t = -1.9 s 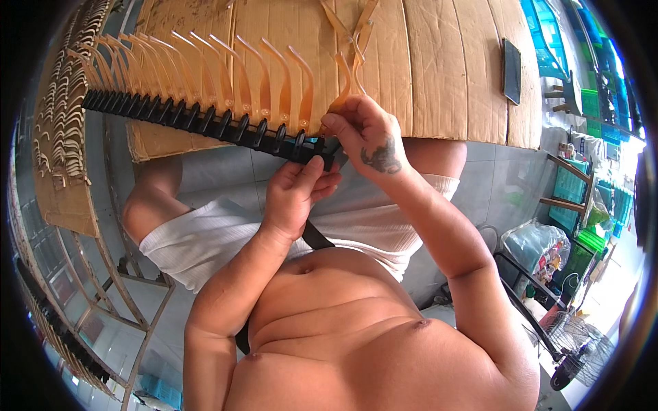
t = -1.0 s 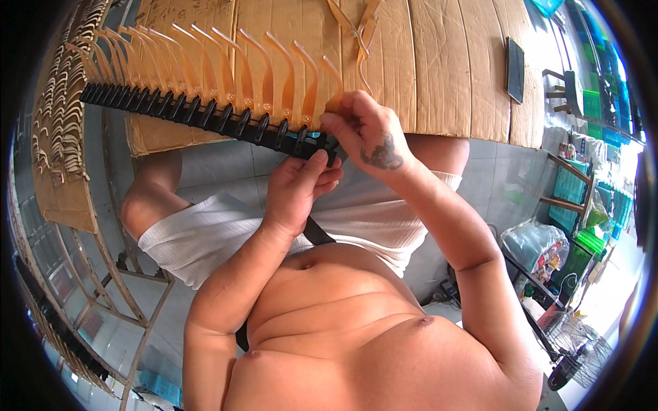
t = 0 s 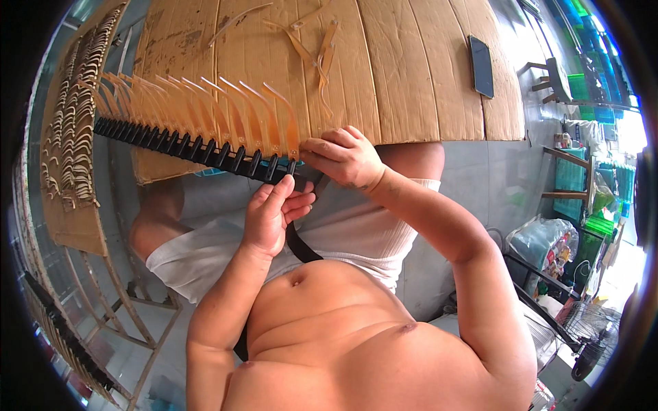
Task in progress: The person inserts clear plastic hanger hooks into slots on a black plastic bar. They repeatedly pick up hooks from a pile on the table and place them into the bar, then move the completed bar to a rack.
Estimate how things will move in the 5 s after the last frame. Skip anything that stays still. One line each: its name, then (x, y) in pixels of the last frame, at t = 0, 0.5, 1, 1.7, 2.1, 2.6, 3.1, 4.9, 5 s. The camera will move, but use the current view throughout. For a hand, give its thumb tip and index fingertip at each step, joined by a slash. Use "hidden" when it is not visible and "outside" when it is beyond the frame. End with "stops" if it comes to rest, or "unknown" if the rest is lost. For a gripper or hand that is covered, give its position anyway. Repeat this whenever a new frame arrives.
black plastic clip bar: (193, 150) (194, 152) (197, 151) (270, 201) (294, 219) (300, 215) (290, 221) (44, 273) (44, 273)
clear amber plastic hook: (292, 123) (287, 129) (303, 121) (431, 166) (435, 164) (432, 151) (432, 157) hidden hidden
left hand: (285, 178)/(294, 188) (280, 180)/(293, 187) (299, 173)/(308, 180) (201, 195)/(219, 180) (241, 210)/(254, 221) (238, 202)/(255, 227) (244, 213)/(253, 218) (146, 294)/(157, 276) (147, 294)/(158, 275)
right hand: (320, 164)/(308, 155) (308, 160)/(301, 152) (331, 193)/(332, 191) (432, 211)/(418, 207) (458, 215)/(453, 202) (459, 202)/(458, 195) (466, 206)/(461, 201) (49, 275)/(43, 274) (49, 277)/(43, 275)

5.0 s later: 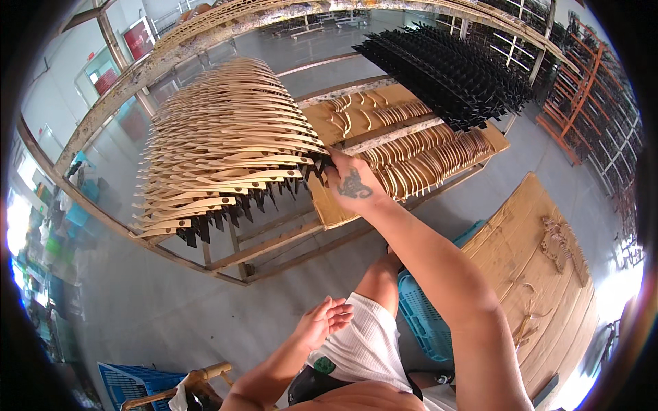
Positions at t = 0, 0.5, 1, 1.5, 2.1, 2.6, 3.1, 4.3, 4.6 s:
black plastic clip bar: hidden hidden (410, 87) (438, 268) (474, 371) (476, 368) (477, 366) (480, 361) (480, 360)
pair of clear amber plastic hooks: (527, 331) (527, 331) (527, 331) (527, 331) (527, 331) (515, 344) (525, 349) (486, 308) (486, 309)
left hand: (327, 298)/(344, 302) (333, 299)/(346, 304) (348, 279)/(359, 286) (392, 202)/(415, 210) (450, 311)/(445, 328) (457, 321)/(450, 336) (456, 319)/(445, 334) (457, 325)/(448, 337) (457, 325)/(449, 337)
right hand: (331, 167)/(324, 149) (369, 174)/(371, 159) (439, 136)/(434, 138) (511, 352)/(501, 351) outside (519, 344)/(522, 337) (517, 354)/(518, 353) (472, 316)/(471, 317) (472, 316)/(471, 319)

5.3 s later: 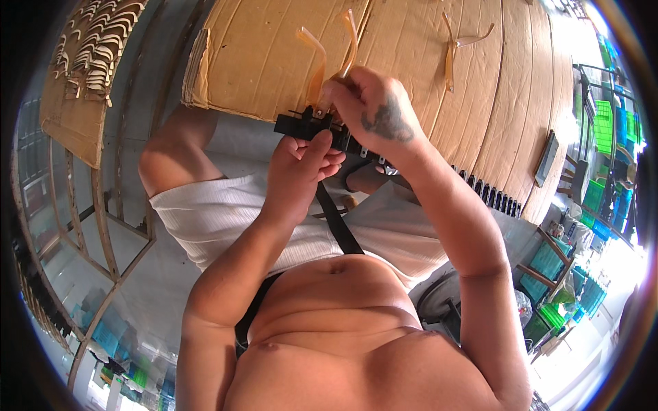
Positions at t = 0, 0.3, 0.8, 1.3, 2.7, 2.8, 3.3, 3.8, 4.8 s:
black plastic clip bar: (401, 162) (400, 163) (402, 161) (400, 162) (378, 151) (376, 148) stops
pair of clear amber plastic hooks: (334, 67) (337, 70) (333, 67) (332, 70) (267, 59) (267, 58) stops
pair of clear amber plastic hooks: (451, 57) (451, 57) (451, 57) (451, 57) (425, 41) (370, 71) (320, 53) (316, 55) (323, 66)
left hand: (323, 133)/(322, 147) (323, 133)/(321, 148) (322, 131)/(322, 142) (322, 130)/(324, 143) (289, 122)/(290, 134) (288, 121)/(288, 134) (287, 122)/(286, 135) (286, 121)/(286, 135) (311, 127)/(304, 139)
right hand: (333, 88)/(343, 94) (346, 81)/(348, 92) (340, 88)/(340, 89) (339, 95)/(343, 94) (411, 64)/(412, 55) (369, 80)/(377, 77) (309, 84)/(327, 92) (305, 84)/(321, 88) (323, 90)/(323, 87)

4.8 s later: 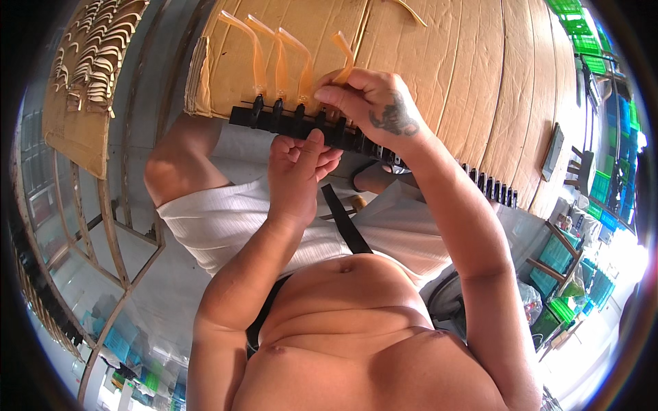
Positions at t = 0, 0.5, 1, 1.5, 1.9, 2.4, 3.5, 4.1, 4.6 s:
black plastic clip bar: (378, 150) (379, 151) (401, 157) (392, 151) (385, 151) (379, 150) (382, 152) (382, 152) (362, 142)
pair of clear amber plastic hooks: (270, 60) (269, 65) (254, 66) (237, 67) (249, 65) (251, 66) (253, 68) (242, 72) (212, 78)
pair of clear amber plastic hooks: (325, 70) (322, 73) (309, 69) (302, 69) (299, 72) (301, 72) (301, 71) (277, 72) (257, 73)
clear amber plastic hook: (409, 9) (409, 9) outside (421, 83) (357, 66) (343, 69) (339, 55) (304, 67) (286, 74)
left hand: (316, 132)/(309, 143) (316, 131)/(310, 142) (309, 134)/(310, 143) (314, 132)/(317, 138) (316, 133)/(314, 144) (319, 134)/(316, 146) (320, 132)/(319, 143) (299, 134)/(299, 143) (289, 136)/(284, 142)
right hand: (325, 94)/(326, 91) (324, 100)/(325, 92) outside/(363, 2) (412, 85)/(410, 66) (345, 95)/(347, 93) (338, 96)/(342, 95) (316, 90)/(328, 44) (322, 50)/(334, 12) outside

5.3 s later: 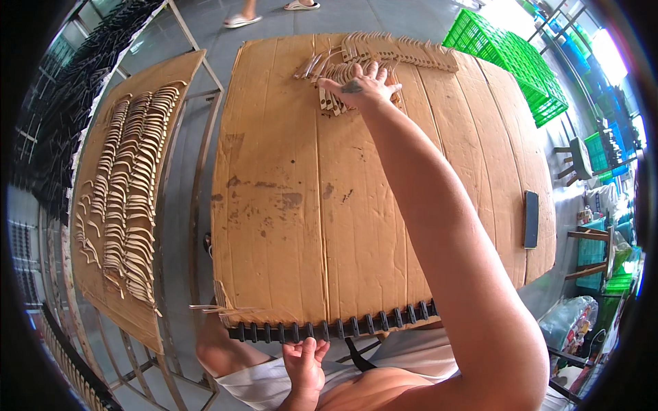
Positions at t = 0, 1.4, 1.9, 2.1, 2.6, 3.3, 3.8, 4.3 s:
black plastic clip bar: (344, 330) (365, 314) (359, 318) (351, 319) (350, 321) (345, 323) (327, 326) (324, 328)
pair of clear amber plastic hooks: (234, 313) (231, 308) (231, 302) (224, 301) (224, 304) (221, 305) (215, 303) (215, 300)
pair of clear amber plastic hooks: hidden (257, 302) (260, 295) (252, 294) (252, 297) (250, 299) (242, 298) (242, 294)
clear amber plastic hook: hidden (278, 299) (280, 289) (273, 289) (273, 292) (272, 293) (264, 292) (264, 288)
pile of clear amber plastic hooks: (358, 90) (409, 239) (410, 242) (408, 248) stops
small bunch of amber plastic hooks: hidden hidden (373, 236) (366, 239) (361, 265) (348, 291) (286, 283) (285, 285)
left hand: (308, 339)/(302, 340) (303, 329)/(304, 333) (308, 328)/(310, 327) (300, 327)/(304, 327) (302, 329)/(305, 328) (300, 329)/(302, 329) (289, 331)/(293, 330) (290, 331)/(294, 334)
right hand: (324, 83)/(360, 61) (372, 265)/(393, 247) (376, 265)/(387, 245) (376, 265)/(384, 248) (368, 279)/(357, 261) (335, 305)/(337, 292) (283, 312)/(298, 296) (281, 315)/(297, 300)

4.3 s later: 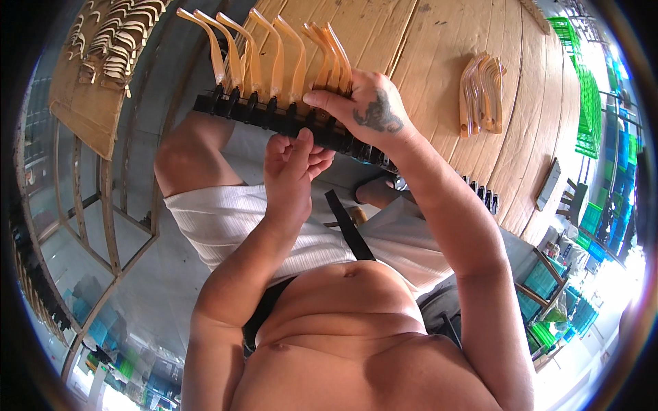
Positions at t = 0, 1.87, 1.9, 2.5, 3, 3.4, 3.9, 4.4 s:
black plastic clip bar: (350, 145) (338, 128) (339, 123) (345, 138) (343, 145) stops
pair of clear amber plastic hooks: (225, 57) (262, 38) (272, 32) (211, 51) (209, 54) (209, 57) (210, 59) (204, 43)
pair of clear amber plastic hooks: (266, 60) hidden hidden (248, 56) (247, 60) (245, 60) (245, 63) (237, 51)
clear amber plastic hook: (300, 62) hidden hidden (278, 62) (276, 64) (275, 65) (272, 67) (257, 57)
small bunch of amber plastic hooks: (335, 64) (426, 112) (420, 114) (377, 77) (357, 76) (391, 84) (373, 84) (327, 73)
left hand: (303, 132)/(303, 142) (331, 135)/(323, 144) (346, 132)/(339, 144) (327, 133)/(324, 145) (325, 136)/(322, 150) (348, 144)/(342, 156) (345, 144)/(340, 156) (325, 135)/(323, 150)
right hand: (310, 98)/(333, 94) (382, 101)/(373, 95) (401, 105)/(393, 100) (354, 104)/(352, 98) (343, 105)/(353, 109) (366, 110)/(366, 103) (359, 112)/(360, 106) (433, 105)/(441, 97)

